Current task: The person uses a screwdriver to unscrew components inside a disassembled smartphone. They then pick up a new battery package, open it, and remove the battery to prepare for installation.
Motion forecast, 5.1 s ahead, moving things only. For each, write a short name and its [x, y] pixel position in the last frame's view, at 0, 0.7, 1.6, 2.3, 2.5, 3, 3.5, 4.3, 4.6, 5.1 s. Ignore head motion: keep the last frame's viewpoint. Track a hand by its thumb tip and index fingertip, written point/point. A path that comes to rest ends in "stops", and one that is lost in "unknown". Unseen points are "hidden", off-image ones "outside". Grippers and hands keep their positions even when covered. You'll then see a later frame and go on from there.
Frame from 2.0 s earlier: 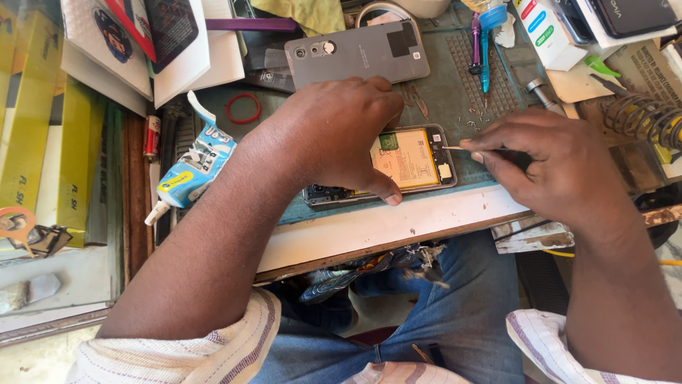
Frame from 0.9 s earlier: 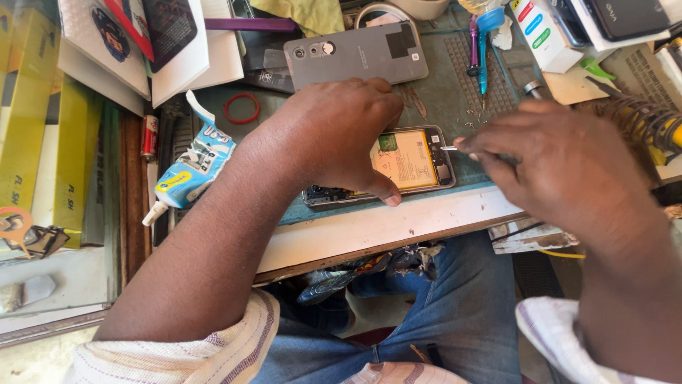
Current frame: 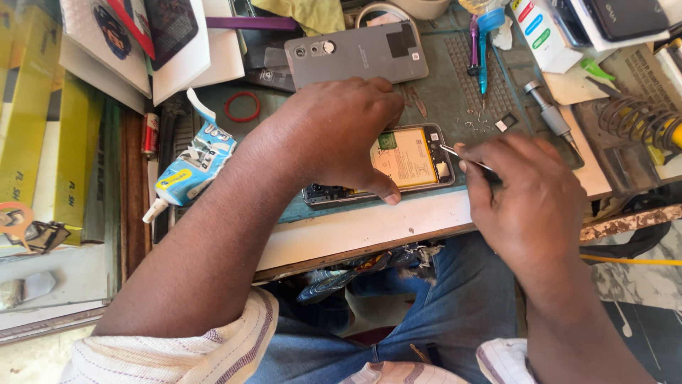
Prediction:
thin metal hand tool: [473, 162] [477, 159] [515, 131] hidden hidden hidden hidden [573, 76] hidden hidden
left hand: [388, 205]/[384, 118] [388, 202]/[379, 123] [388, 203]/[382, 116] [391, 203]/[386, 124] [396, 205]/[386, 128] [401, 204]/[414, 92] [407, 210]/[416, 104] [402, 109]/[390, 113] [404, 90]/[394, 97] outside
right hand: [469, 168]/[466, 155] [467, 160]/[467, 149] [513, 138]/[500, 113] [563, 241]/[545, 213] [554, 241]/[527, 216] [556, 247]/[516, 230] [569, 240]/[513, 229] [583, 104]/[560, 95] [492, 137]/[498, 101] [426, 85]/[422, 48]

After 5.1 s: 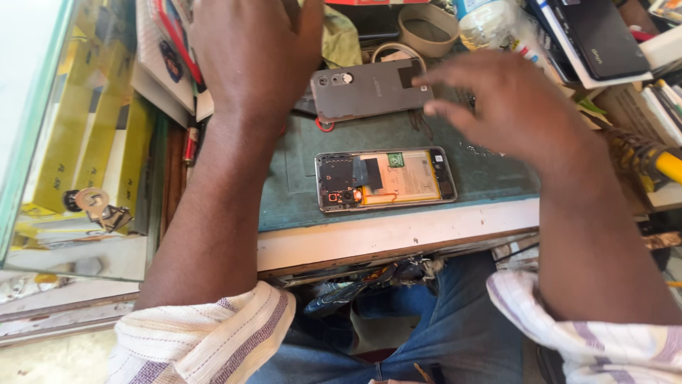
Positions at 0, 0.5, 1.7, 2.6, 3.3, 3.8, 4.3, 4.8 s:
gray phone back cover: [373, 90] [367, 95] [399, 52] [384, 93] [369, 96] [355, 96] stops
white paper card: [229, 87] [229, 87] [229, 87] [229, 87] [229, 87] [229, 87] [242, 69] [253, 54]
left hand: outside/[283, 11] [287, 81]/[295, 59] [288, 98]/[281, 90] [360, 77]/[361, 74] [331, 114]/[329, 111] [212, 65]/[183, 47] unknown
right hand: [427, 115]/[424, 84] [417, 83]/[415, 69] [433, 94]/[437, 27] [386, 126]/[392, 81] [406, 98]/[411, 70] [406, 96]/[413, 74] [406, 92]/[412, 75] [403, 94]/[409, 83]

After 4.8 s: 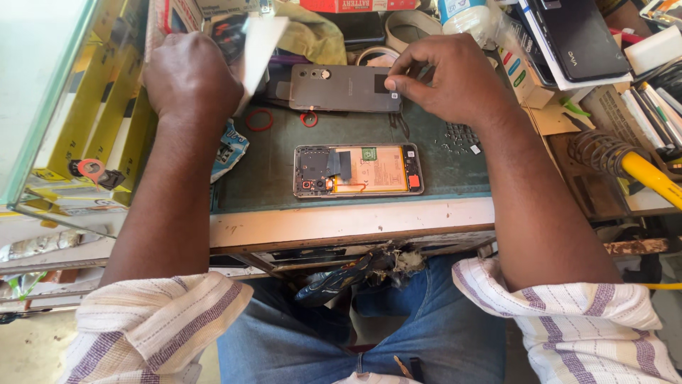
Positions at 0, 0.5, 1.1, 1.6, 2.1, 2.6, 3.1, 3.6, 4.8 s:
opened smartphone: [357, 171] [357, 171] [357, 171] [357, 171] [357, 171] [357, 171] [357, 171] [357, 171] [372, 171]
gray phone back cover: [345, 89] [321, 109] [332, 98] [326, 101] [322, 105] [331, 102] [337, 103] [346, 103] [346, 103]
black plastic sheet with orange logo: [229, 37] [196, 90] [196, 90] [196, 90] [196, 90] [270, 77] [347, 63] [423, 50] [470, 36]
white paper card: [259, 51] [241, 89] [241, 89] [241, 89] [241, 89] [263, 65] [255, 65] [233, 66] [233, 66]
left hand: [226, 65]/[196, 57] [326, 185]/[323, 149] [193, 285]/[178, 293] [189, 266]/[181, 269] [268, 132]/[260, 135] [224, 56]/[217, 57] unknown
right hand: [392, 85]/[398, 75] [391, 89]/[400, 72] [412, 66]/[414, 64] [411, 68]/[411, 62] [397, 73]/[405, 62] [399, 77]/[409, 65] [380, 83]/[387, 62] [382, 77]/[380, 62] [432, 32]/[431, 19]

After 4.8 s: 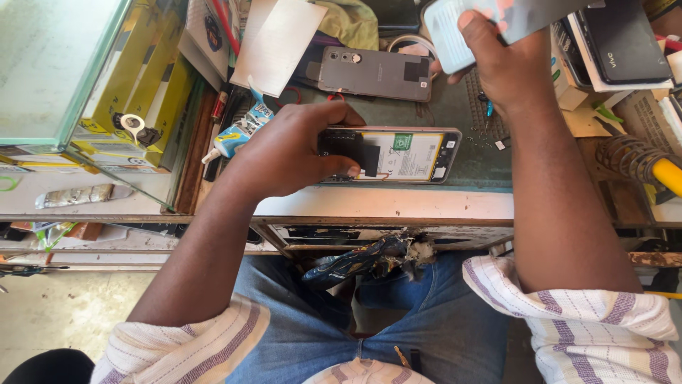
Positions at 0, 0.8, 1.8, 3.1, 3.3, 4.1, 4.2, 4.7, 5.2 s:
opened smartphone: [389, 155] [412, 76] [413, 107] [376, 118] [382, 107] [398, 115] [402, 114] [402, 114] [400, 107]
black plastic sheet with orange logo: [501, 23] [499, 11] [464, 1] outside outside [550, 62] [580, 39] [507, 100] [431, 129]
left hand: [354, 176]/[354, 128] [383, 50]/[384, 26] [393, 68]/[399, 26] [349, 107]/[359, 83] [368, 93]/[366, 75] [392, 84]/[376, 77] [391, 85]/[375, 77] [393, 86]/[379, 75] [397, 86]/[383, 74]
right hand: [460, 22]/[461, 9] [442, 66]/[444, 27] [434, 75]/[416, 63] [467, 9]/outside [460, 15]/[472, 9] [473, 126]/[487, 100] [476, 127]/[492, 105] [472, 127]/[477, 108] [465, 134]/[465, 104]

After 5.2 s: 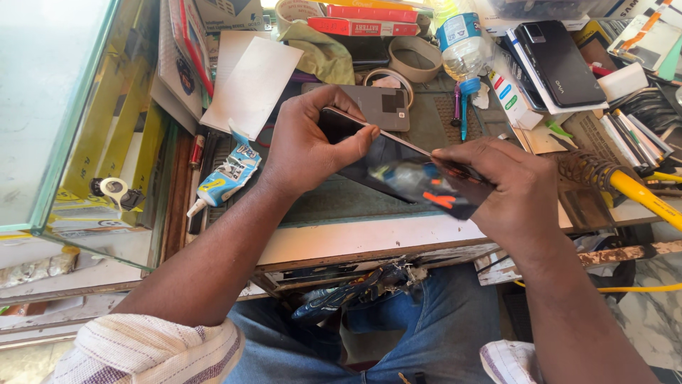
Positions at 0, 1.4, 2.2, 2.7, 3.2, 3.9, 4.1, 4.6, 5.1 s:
opened smartphone: [378, 153] [382, 154] [406, 166] [422, 190] [437, 177] [433, 197] [432, 125] [449, 130] [371, 188]
black plastic sheet with orange logo: [416, 179] [355, 157] [457, 59] [387, 139] [460, 137] [385, 194] [486, 185] [515, 216] [543, 114]
left hand: [375, 135]/[359, 123] [379, 150]/[368, 121] [425, 150]/[417, 92] [439, 153]/[446, 103] [461, 150]/[443, 115] [477, 145]/[453, 123] [468, 131]/[445, 115] [479, 135]/[465, 112] [411, 200]/[402, 150]
right hand: [442, 175]/[440, 149] [414, 161]/[393, 129] [434, 112]/[439, 96] [470, 124]/[455, 87] [504, 112]/[488, 89] [451, 131]/[435, 106] [489, 130]/[473, 97] [502, 131]/[493, 95] [452, 161]/[470, 144]

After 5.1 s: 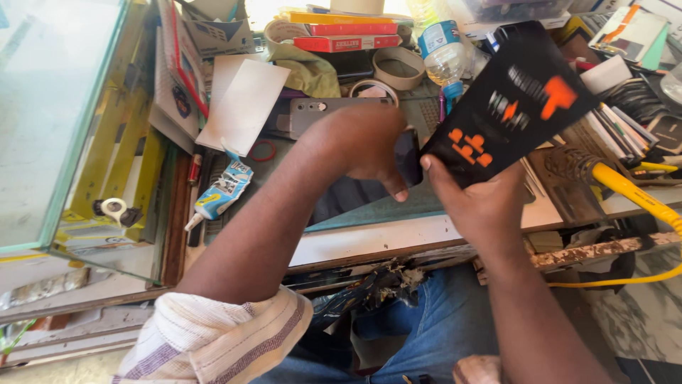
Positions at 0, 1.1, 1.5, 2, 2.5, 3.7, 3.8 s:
opened smartphone: [357, 190] [364, 197] [361, 196] [361, 197] [359, 189] [407, 189] [409, 188]
black plastic sheet with orange logo: [509, 109] [462, 153] [495, 105] [487, 158] [494, 147] [478, 199] [477, 182]
left hand: [396, 200]/[385, 151] [393, 206]/[390, 171] [393, 206]/[387, 170] [393, 203]/[391, 162] [391, 199]/[393, 164] [400, 195]/[395, 175] [399, 213]/[389, 178]
right hand: [429, 159]/[444, 142] [421, 162]/[438, 157] [427, 157]/[428, 154] [424, 167]/[432, 161] [422, 163]/[437, 154] [423, 179]/[421, 162] [428, 181]/[425, 163]

